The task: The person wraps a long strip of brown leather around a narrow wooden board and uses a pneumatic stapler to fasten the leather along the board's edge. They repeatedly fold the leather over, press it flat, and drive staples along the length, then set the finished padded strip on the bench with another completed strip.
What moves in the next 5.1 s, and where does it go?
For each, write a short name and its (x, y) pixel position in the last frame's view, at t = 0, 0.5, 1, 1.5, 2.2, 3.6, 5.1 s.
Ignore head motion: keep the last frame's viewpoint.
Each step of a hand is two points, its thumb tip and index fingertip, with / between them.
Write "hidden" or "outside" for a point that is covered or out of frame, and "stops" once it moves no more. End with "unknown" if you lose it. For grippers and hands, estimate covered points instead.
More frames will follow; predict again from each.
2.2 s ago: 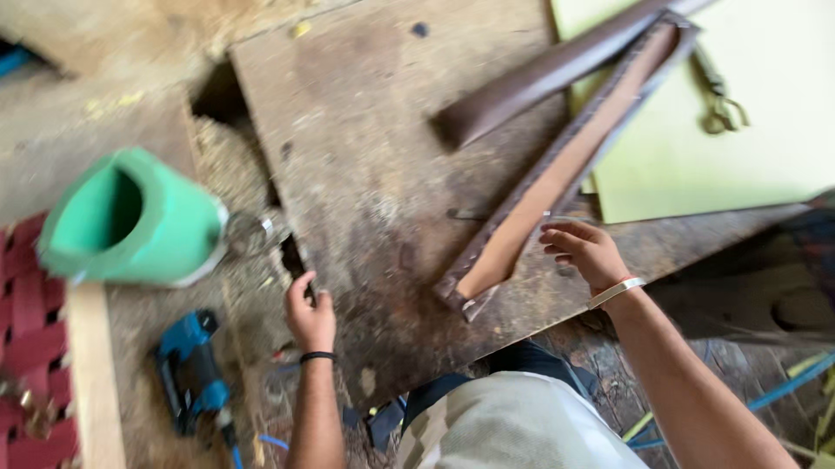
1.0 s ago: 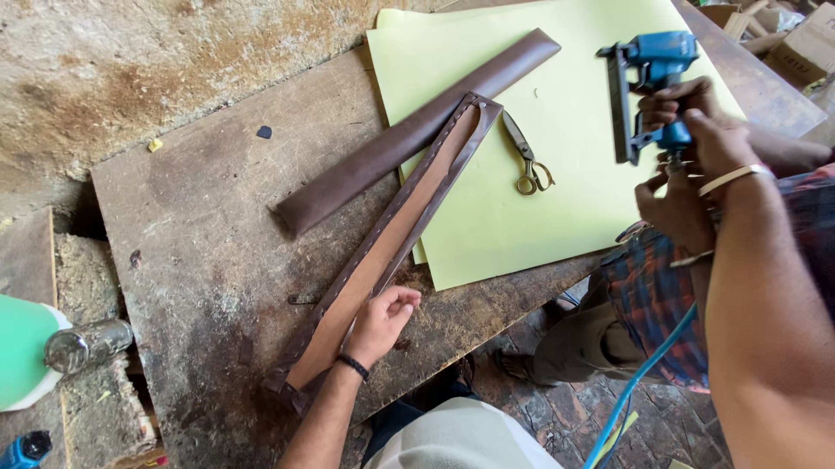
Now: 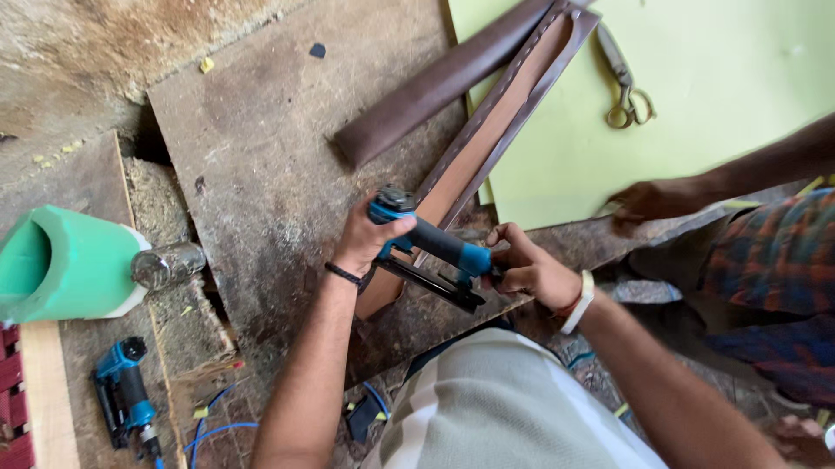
brown leather-wrapped board: (472, 154) (472, 154) (472, 154) (472, 154) (486, 144) (463, 142) (450, 247)
blue pneumatic stapler: (428, 245) (389, 261) (387, 268) (390, 256) (584, 169) (588, 182) (588, 182)
light blue air hose: hidden hidden hidden hidden (626, 368) (636, 279) (636, 279)
left hand: (411, 224)/(405, 208) (375, 245)/(367, 229) (363, 255)/(359, 240) (376, 262)/(368, 224) (427, 280)/(387, 229) (448, 231)/(429, 191) (469, 215)/(465, 193)
right hand: (493, 288)/(480, 246) (488, 285)/(480, 263) (490, 299)/(496, 301) (477, 293)/(472, 296) (574, 196)/(572, 159) (424, 190)/(436, 190) (513, 143)/(500, 160)

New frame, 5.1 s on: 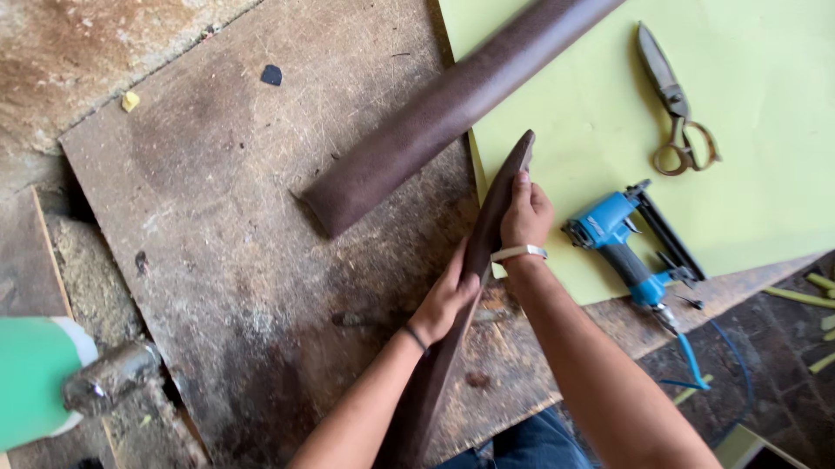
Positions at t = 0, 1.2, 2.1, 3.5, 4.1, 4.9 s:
brown leather-wrapped board: (457, 313) (442, 306) (442, 318) (455, 325) (449, 318) (431, 317)
blue pneumatic stapler: (631, 245) (619, 235) (547, 188) (619, 196) (619, 196) (590, 172)
light blue air hose: (691, 365) (614, 389) (660, 367) (711, 327) (711, 327) (632, 381)
left hand: (478, 279)/(469, 237) (485, 210)/(475, 157) (488, 214)/(483, 152) (463, 272)/(470, 234) (493, 238)/(478, 195) (463, 260)/(452, 202)
right hand: (525, 173)/(509, 190) (587, 255)/(622, 213) (533, 208)/(555, 194) (508, 238)/(493, 247) (501, 231)/(490, 240) (586, 201)/(612, 167)

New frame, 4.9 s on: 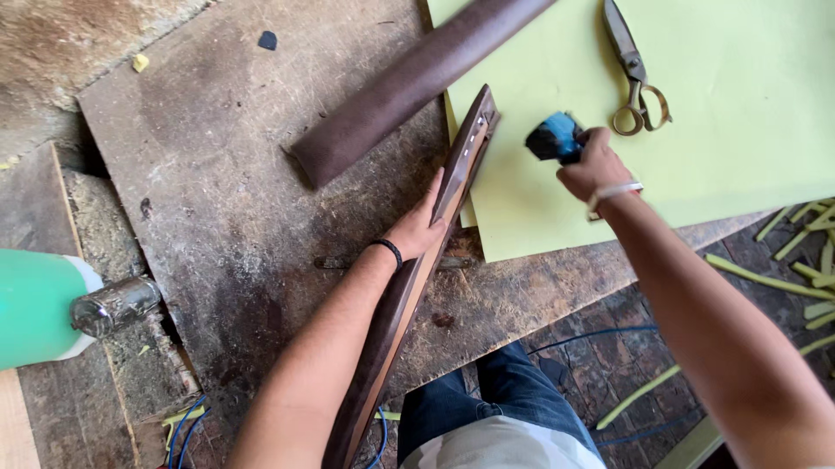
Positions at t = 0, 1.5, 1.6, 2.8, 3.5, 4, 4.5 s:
brown leather-wrapped board: (411, 274) (419, 279) (417, 281) (474, 242) (467, 219) (451, 231) (455, 228)
blue pneumatic stapler: (564, 141) (486, 222) (481, 231) (594, 180) (594, 180) (589, 172) (542, 176)
light blue air hose: (594, 335) (551, 334) (550, 335) (637, 309) (637, 309) (565, 347) (571, 339)
left hand: (445, 223)/(435, 168) (458, 232)/(445, 165) (455, 240)/(441, 164) (472, 223)/(467, 190) (501, 179)/(496, 131) (466, 220)/(459, 167) (470, 211)/(462, 158)
right hand: (561, 170)/(588, 139) (482, 243)/(509, 241) (478, 249)/(500, 241) (514, 206)/(497, 214) (488, 214)/(479, 218) (564, 196)/(580, 181) (535, 199)/(554, 196)

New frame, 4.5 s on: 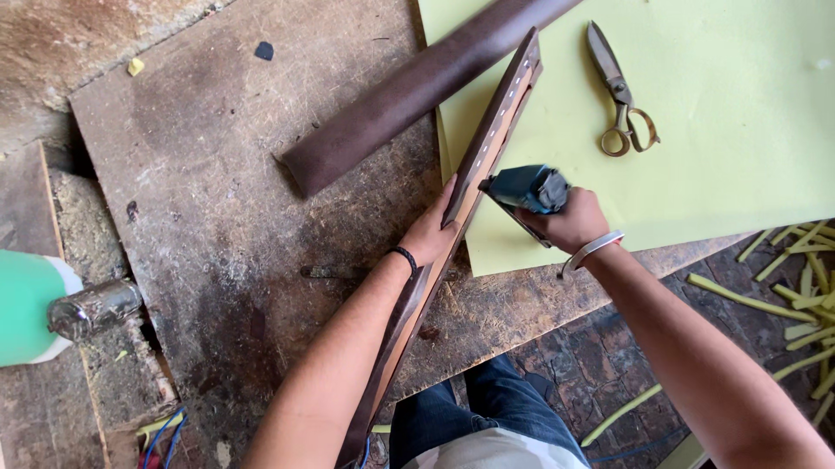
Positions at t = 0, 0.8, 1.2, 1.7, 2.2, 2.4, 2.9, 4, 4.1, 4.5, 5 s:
brown leather-wrapped board: (444, 241) (447, 236) (451, 235) (457, 209) (477, 224) (471, 232) (482, 206) (469, 203) (471, 199) stops
blue pneumatic stapler: (528, 193) (503, 210) (490, 236) (579, 191) (583, 204) (583, 204) (583, 204) (530, 188) (523, 184) (503, 223) (502, 236)
light blue air hose: (554, 355) (564, 342) (550, 347) (583, 388) (634, 326) (634, 326) (634, 326) (586, 328) (578, 334) (566, 338) (560, 354)
left hand: (459, 224)/(452, 172) (458, 229)/(452, 170) (456, 228)/(450, 167) (464, 207)/(459, 148) (465, 228)/(461, 204) (443, 270)/(446, 242) (511, 203)/(496, 155) (460, 231)/(453, 178) (460, 231)/(453, 177) (457, 239)/(453, 175) (454, 246)/(445, 180)
right hand: (522, 215)/(541, 212) (497, 229)/(526, 230) (488, 250)/(514, 250) (544, 213)/(561, 177) (495, 227)/(486, 230) (501, 214)/(487, 226) (508, 223)/(489, 223) (521, 212)/(548, 210) (515, 207)/(547, 205) (499, 241)/(530, 240) (504, 254)/(514, 237)

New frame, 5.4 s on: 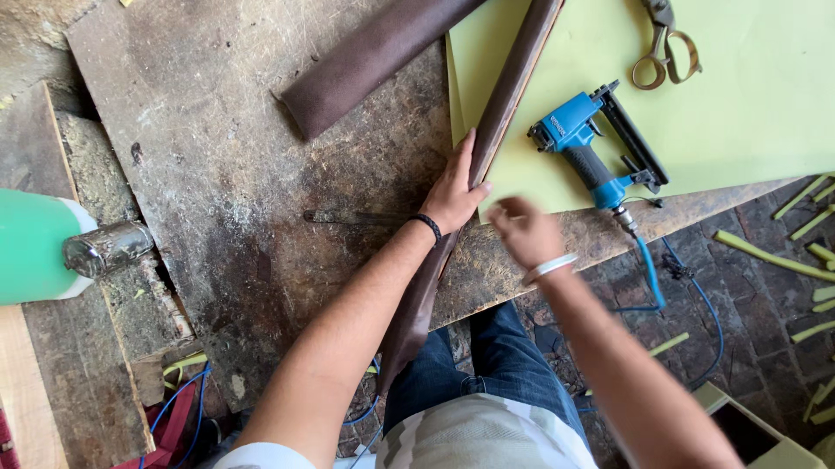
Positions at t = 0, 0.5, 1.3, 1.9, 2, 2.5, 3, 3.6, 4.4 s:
brown leather-wrapped board: (485, 143) (504, 163) (505, 140) (487, 121) (484, 116) (485, 120) (490, 129) (489, 123) (517, 137)
blue pneumatic stapler: (595, 146) (595, 146) (595, 146) (592, 129) (589, 121) (505, 196) (488, 227) (512, 203) (600, 162)
light blue air hose: (650, 274) (650, 274) (650, 274) (619, 336) (624, 333) (611, 324) (589, 347) (600, 355) (635, 297)
left hand: (489, 185)/(469, 127) (478, 228)/(469, 185) (497, 208)/(485, 156) (452, 234)/(440, 177) (448, 228)/(438, 170) (450, 222)/(439, 164) (464, 233)/(449, 165) (451, 240)/(442, 172) (462, 252)/(453, 205)
right hand: (490, 215)/(498, 209) (503, 227)/(489, 221) (496, 205)/(489, 213) (559, 160)/(593, 111) (566, 147)/(602, 94) (513, 207)/(526, 192) (496, 238)/(512, 216) (518, 221)/(536, 207) (496, 226)/(480, 221)

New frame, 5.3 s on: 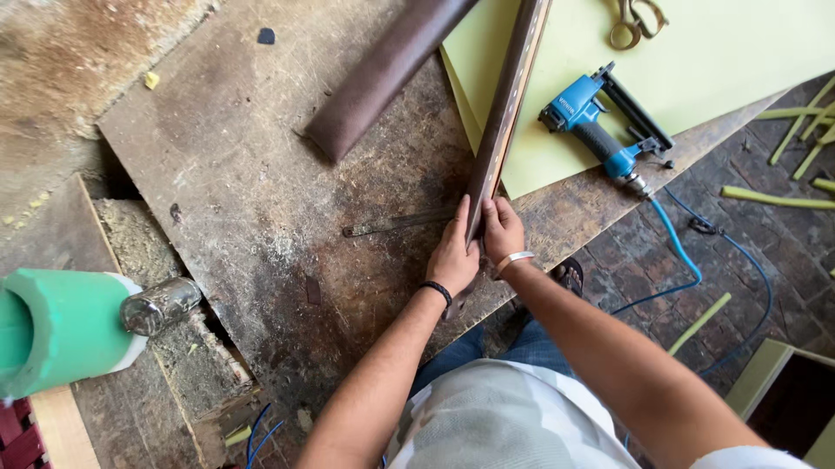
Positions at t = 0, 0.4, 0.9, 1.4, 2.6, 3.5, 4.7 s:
brown leather-wrapped board: (509, 98) (502, 87) (502, 87) (507, 91) (502, 116) (498, 109) (515, 82)
blue pneumatic stapler: (603, 124) (590, 108) (519, 179) (508, 209) (504, 280) (528, 244) (594, 104)
light blue air hose: (675, 241) (660, 302) (651, 275) (648, 307) hidden hidden (700, 273)
left hand: (474, 247)/(462, 200) (464, 235)/(445, 187) (463, 233)/(447, 184) (468, 237)/(452, 183) (453, 291)/(438, 237) (457, 287)/(436, 241) (461, 260)/(419, 224)
right hand: (487, 198)/(481, 208) (567, 138)/(595, 92) (516, 198)/(522, 180) (510, 229)/(529, 213) (507, 293)/(534, 282) (524, 267)/(542, 260) (583, 159)/(575, 98)

